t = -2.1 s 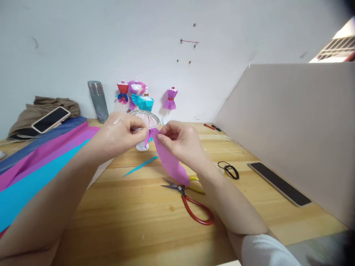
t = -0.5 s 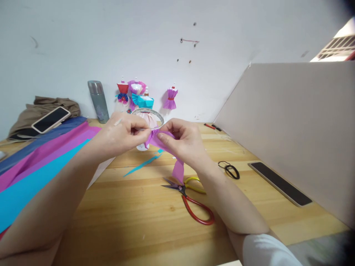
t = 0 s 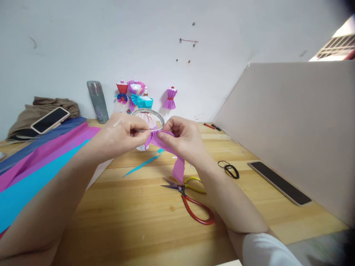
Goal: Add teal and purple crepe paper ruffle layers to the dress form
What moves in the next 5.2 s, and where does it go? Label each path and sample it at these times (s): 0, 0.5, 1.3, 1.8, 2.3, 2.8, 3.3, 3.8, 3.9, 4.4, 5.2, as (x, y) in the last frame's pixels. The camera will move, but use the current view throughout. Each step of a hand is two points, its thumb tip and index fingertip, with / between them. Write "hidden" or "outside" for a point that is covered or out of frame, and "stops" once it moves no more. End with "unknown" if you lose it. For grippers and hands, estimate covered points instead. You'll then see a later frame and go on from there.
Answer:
purple crepe paper strip: (167, 147) (167, 148) (166, 149) (167, 144) (169, 144) (169, 144) (168, 144) (169, 144) (169, 144) (169, 146) (178, 138)
thin roll of tape: (148, 119) (149, 119) (149, 121) (153, 120) (153, 120) (154, 121) (154, 122) (153, 121) (154, 121) (156, 126) (164, 108)
left hand: (145, 132)/(140, 144) (146, 133)/(140, 144) (147, 134)/(141, 146) (149, 133)/(142, 143) (150, 133)/(144, 143) (150, 133)/(144, 143) (151, 133)/(144, 144) (152, 134)/(145, 143) (152, 134)/(145, 144) (155, 135)/(160, 130) (168, 139)/(161, 149)
right hand: (158, 134)/(165, 136) (157, 136)/(165, 138) (154, 135)/(163, 139) (161, 132)/(166, 137) (163, 133)/(165, 137) (163, 133)/(165, 134) (162, 133)/(166, 134) (161, 132)/(168, 132) (162, 131)/(168, 132) (165, 136)/(167, 138) (169, 122)/(172, 125)

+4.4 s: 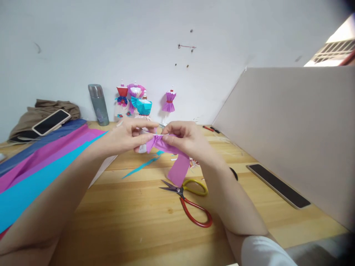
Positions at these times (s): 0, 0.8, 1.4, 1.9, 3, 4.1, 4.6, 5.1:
purple crepe paper strip: (167, 148) (175, 140) (170, 139) (168, 141) (166, 143) (159, 141) (161, 145) (161, 145)
thin roll of tape: (154, 129) (162, 111) (161, 112) (159, 114) (156, 119) (147, 124) stops
left hand: (153, 137)/(158, 132) (165, 141)/(159, 150) (161, 122)/(152, 128) (157, 128)/(156, 131) (143, 115)/(149, 119) (148, 133)/(150, 138) (148, 132)/(152, 137) (148, 131)/(151, 135)
right hand: (162, 138)/(165, 140) (167, 124)/(169, 127) (166, 125)/(167, 128) (164, 126)/(163, 129) (162, 131)/(162, 134) (154, 135)/(158, 124) (158, 135)/(164, 138) (158, 137)/(159, 140)

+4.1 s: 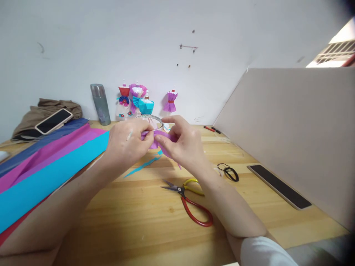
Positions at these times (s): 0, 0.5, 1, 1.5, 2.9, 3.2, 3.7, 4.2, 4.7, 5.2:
left hand: (150, 132)/(152, 138) (151, 132)/(154, 137) (150, 131)/(153, 135) (150, 131)/(152, 136) (151, 131)/(153, 137) (151, 132)/(155, 137) (159, 134)/(156, 140) (150, 129)/(146, 138) stops
right hand: (157, 135)/(160, 124) (160, 135)/(166, 138) (160, 136)/(161, 140) (159, 135)/(163, 138) (159, 132)/(168, 137) (160, 133)/(164, 127) (157, 135)/(157, 135) unknown

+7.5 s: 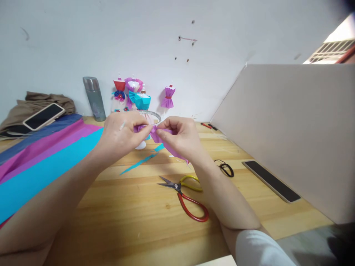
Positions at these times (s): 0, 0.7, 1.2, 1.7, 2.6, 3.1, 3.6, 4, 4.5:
purple crepe paper strip: (157, 137) (157, 136) (159, 135) (158, 135) (157, 135) (161, 141) (165, 123) (164, 124) (163, 125)
thin roll of tape: (146, 118) (148, 118) (150, 118) (148, 118) (149, 116) (149, 118) (160, 108) stops
left hand: (149, 124)/(148, 132) (151, 124)/(151, 132) (150, 125)/(152, 132) (150, 125)/(150, 131) (150, 125)/(151, 130) (151, 127)/(150, 130) (169, 130)/(159, 131) (170, 131)/(160, 134) (164, 124)/(155, 129)
right hand: (157, 131)/(157, 135) (154, 131)/(155, 134) (157, 130)/(159, 133) (156, 129)/(157, 133) (156, 128)/(162, 131) (154, 129)/(155, 127) (165, 119)/(171, 118) (163, 118)/(167, 119) (163, 118)/(166, 119)

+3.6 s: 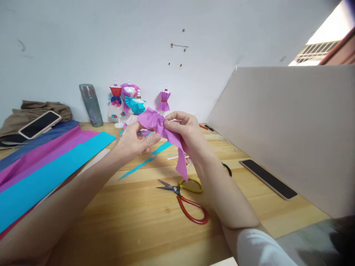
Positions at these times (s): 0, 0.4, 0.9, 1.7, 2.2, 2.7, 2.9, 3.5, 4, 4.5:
purple crepe paper strip: (161, 127) (160, 128) (159, 129) (155, 135) (150, 144) (149, 140) stops
thin roll of tape: (155, 113) (156, 110) (156, 111) (151, 118) (143, 127) (142, 125) (139, 123) (140, 125) stops
left hand: (164, 134)/(155, 135) (165, 135)/(156, 139) (159, 128)/(151, 133) (133, 117)/(137, 116) (142, 138)/(138, 149) (143, 131)/(141, 143) (141, 130)/(136, 141) (142, 131)/(135, 143) stops
right hand: (161, 124)/(166, 122) (158, 122)/(163, 123) (158, 123)/(162, 124) (156, 130)/(157, 130) (151, 138)/(147, 134) (150, 134)/(151, 124) (150, 133)/(155, 131) (153, 137)/(154, 139) (152, 136)/(150, 139) (151, 135)/(155, 137)

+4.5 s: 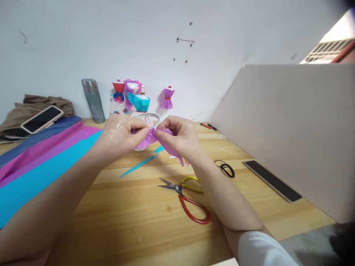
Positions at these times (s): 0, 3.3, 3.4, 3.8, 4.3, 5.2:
purple crepe paper strip: (153, 137) (154, 136) (154, 137) (162, 120) (158, 126) (160, 126)
thin roll of tape: (146, 120) (150, 121) (150, 124) (159, 106) stops
left hand: (147, 128)/(137, 141) (150, 131)/(143, 135) (151, 132)/(149, 134) (147, 109)/(143, 129) (163, 137)/(153, 140) (163, 130)/(156, 125)
right hand: (155, 132)/(159, 135) (155, 133)/(156, 124) (155, 135)/(156, 133) (165, 116)/(170, 118) (159, 123)/(165, 121) (162, 120)/(166, 119)

